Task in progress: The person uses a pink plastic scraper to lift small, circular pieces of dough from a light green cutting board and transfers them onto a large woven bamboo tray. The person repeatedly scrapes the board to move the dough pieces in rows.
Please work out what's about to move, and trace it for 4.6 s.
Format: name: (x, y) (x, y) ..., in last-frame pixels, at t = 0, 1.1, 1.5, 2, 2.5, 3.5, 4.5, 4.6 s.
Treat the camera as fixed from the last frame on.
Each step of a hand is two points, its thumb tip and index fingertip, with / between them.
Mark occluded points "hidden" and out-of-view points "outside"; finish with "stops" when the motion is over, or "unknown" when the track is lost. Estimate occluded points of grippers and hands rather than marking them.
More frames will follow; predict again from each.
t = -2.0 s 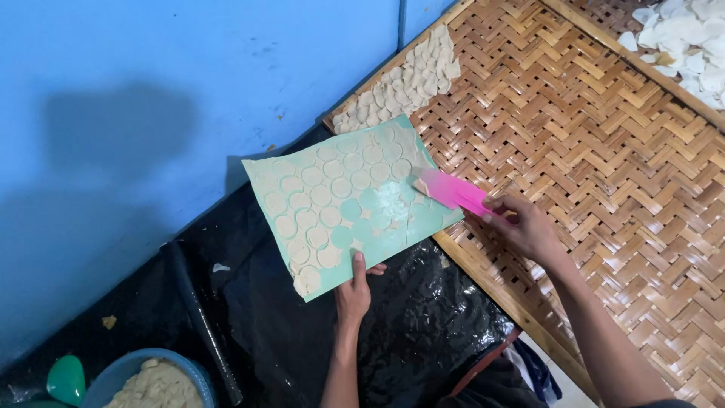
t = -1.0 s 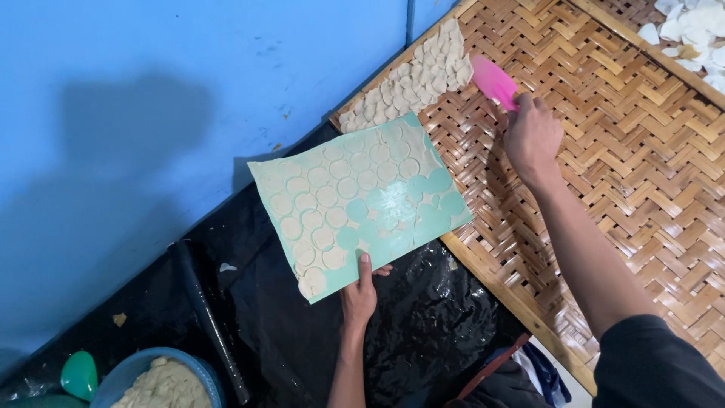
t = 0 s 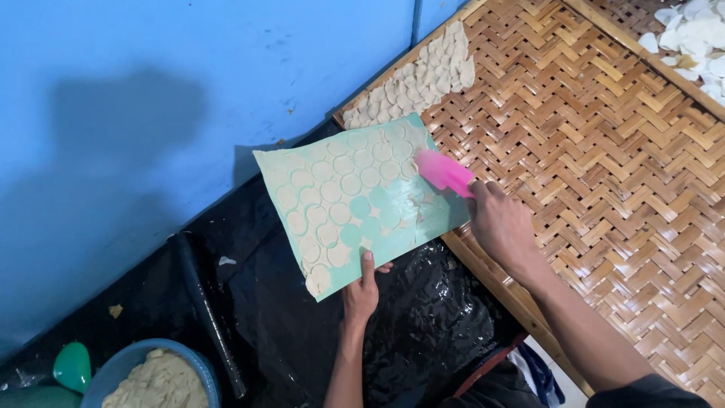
pink plastic scraper: (444, 172) (495, 65) (500, 68) (504, 89) (495, 156) (395, 233) (384, 225) (384, 224)
light green cutting board: (364, 205) (363, 205) (364, 207) (351, 199) (398, 238) (413, 247) stops
round dough piece: (411, 168) (467, 51) (465, 57) hidden hidden hidden hidden hidden
round dough piece: (339, 255) (339, 255) (339, 255) (339, 255) (339, 255) (339, 255) (335, 213) (337, 212)
left hand: (370, 254)/(386, 262) (369, 253)/(384, 261) (366, 254)/(380, 260) (343, 249)/(350, 234) (345, 252)/(353, 241) (340, 220)/(350, 212) (329, 224)/(349, 210) (330, 225)/(350, 212)
right hand: (471, 196)/(479, 191) (508, 94)/(516, 95) (510, 97)/(525, 94) (526, 120)/(534, 115) (525, 200)/(528, 190) (434, 258)/(429, 242) (424, 250)/(417, 235) (422, 248)/(415, 233)

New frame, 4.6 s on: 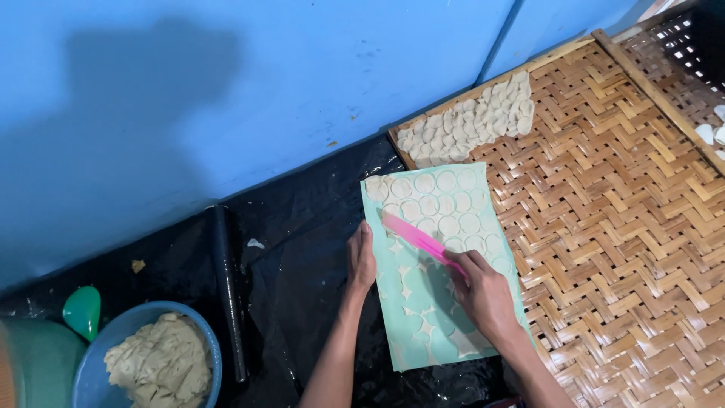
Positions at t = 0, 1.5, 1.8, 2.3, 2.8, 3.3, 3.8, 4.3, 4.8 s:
pink plastic scraper: (417, 238) (438, 224) (526, 167) (559, 137) (511, 168) (424, 203) (418, 203) (413, 204) (426, 215)
round dough piece: (392, 212) (408, 209) (509, 144) (538, 115) stops
lump of dough scraps: (377, 188) (377, 188) (377, 188) (377, 188) (377, 188) (377, 188) (377, 188) (405, 187) (412, 195)
right hand: (450, 270)/(446, 254) (464, 262)/(459, 253) (540, 207)/(537, 205) (563, 166)/(571, 166) (530, 206)/(534, 196) (447, 238)/(451, 229) (442, 235)/(444, 225) (433, 233)/(438, 224) (453, 248)/(449, 242)

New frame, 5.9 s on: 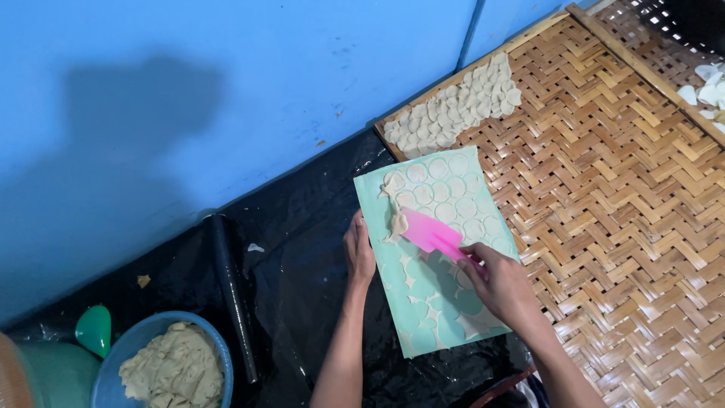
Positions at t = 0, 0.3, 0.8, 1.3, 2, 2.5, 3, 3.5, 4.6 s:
pink plastic scraper: (432, 235) (442, 254) (466, 260) (441, 308) (465, 284) (460, 283) (435, 270) (431, 250) (453, 278)
lump of dough scraps: (399, 222) (405, 241) (429, 243) (423, 278) (434, 270) (433, 264) (409, 260) (422, 268) (416, 272)
right hand: (460, 261)/(465, 251) (476, 282)/(477, 270) (505, 299)/(500, 276) (490, 353)/(466, 317) (507, 333)/(498, 300) (502, 323)/(494, 301) (481, 307)/(468, 282) (478, 289)/(460, 257) (493, 311)/(488, 293)

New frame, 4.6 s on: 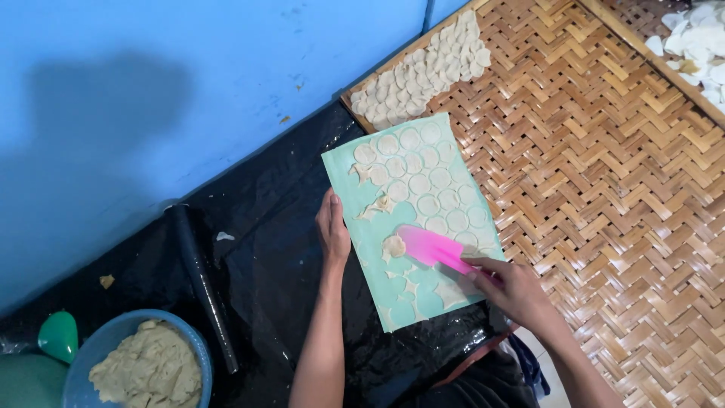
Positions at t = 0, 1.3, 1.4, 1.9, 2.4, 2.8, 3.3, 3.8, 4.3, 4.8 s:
pink plastic scraper: (432, 248) (508, 20) (512, 17) (484, 89) (424, 176) (405, 172) (395, 200) (416, 160) (410, 159) (406, 159)
lump of dough scraps: (393, 246) (476, 9) stops
left hand: (333, 197)/(341, 179) (337, 202)/(343, 190) (336, 202)/(342, 189) (335, 193)/(344, 186) (338, 190)/(350, 185) stops
right hand: (473, 276)/(467, 259) (524, 46)/(528, 40) (527, 44)/(529, 34) (511, 135)/(510, 118) (456, 214)/(454, 195) (437, 208)/(436, 191) (440, 233)/(430, 213) (445, 201)/(442, 178) (439, 196)/(437, 176) (437, 195)/(433, 175)

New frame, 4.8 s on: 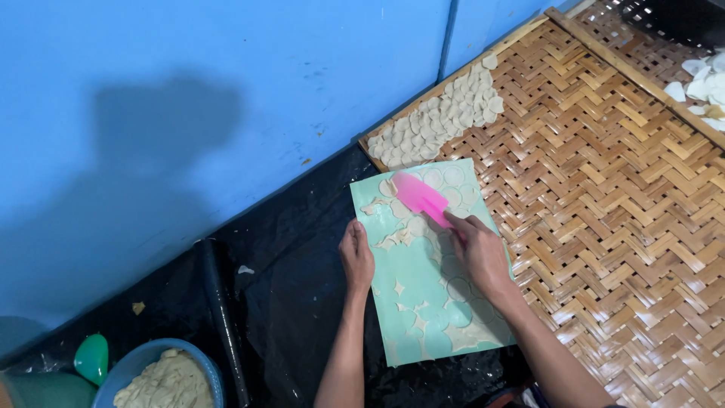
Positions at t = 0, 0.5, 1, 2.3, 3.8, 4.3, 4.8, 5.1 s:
pink plastic scraper: (421, 197) (446, 170) (518, 80) (453, 211) (451, 208) (529, 108) (519, 94) (529, 89)
round dough piece: (387, 187) (411, 152) (493, 62) (490, 67) (490, 67) (490, 67) hidden hidden
round dough piece: hidden hidden (416, 202) (416, 202) (419, 191) (504, 89) (491, 81) (491, 81)
right hand: (452, 233)/(448, 214) (473, 209)/(471, 197) (530, 106)/(536, 97) (480, 250)/(480, 233) (485, 247)/(477, 236) (540, 149)/(543, 136) (529, 122)/(531, 111) (531, 119)/(545, 110)

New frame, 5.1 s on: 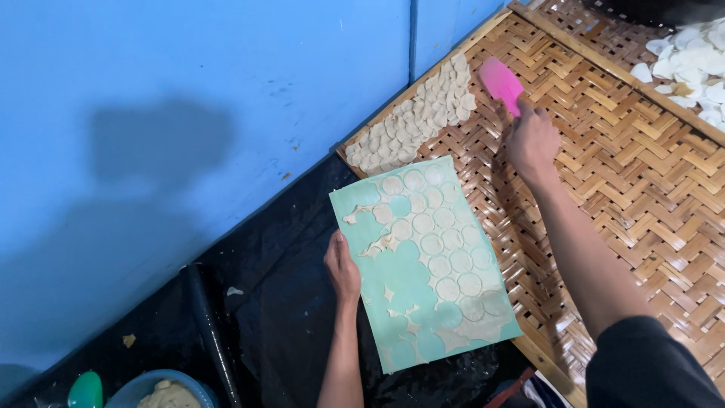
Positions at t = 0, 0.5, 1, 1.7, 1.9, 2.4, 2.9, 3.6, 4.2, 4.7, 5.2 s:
pink plastic scraper: (502, 85) (427, 212) (429, 223) (421, 220) (420, 219) (412, 220) (502, 104) (503, 97) (433, 198) (427, 195) (434, 182)
round dough piece: (384, 213) (384, 213) (384, 213) (384, 213) (383, 213) (377, 212) (476, 88) (469, 88) hidden hidden hidden
round dough piece: (393, 185) (393, 185) (393, 185) (393, 185) (393, 185) (393, 185) (393, 185) (393, 185) (393, 185) (390, 185) (400, 165)
right hand: (507, 114)/(519, 104) (463, 244)/(458, 227) (461, 254)/(460, 239) (451, 247)/(452, 235) (452, 247)/(450, 233) (451, 251)/(446, 236) (517, 142)/(518, 132) (514, 123)/(522, 115) (464, 235)/(461, 219) (457, 230)/(455, 213) (463, 223)/(460, 211)

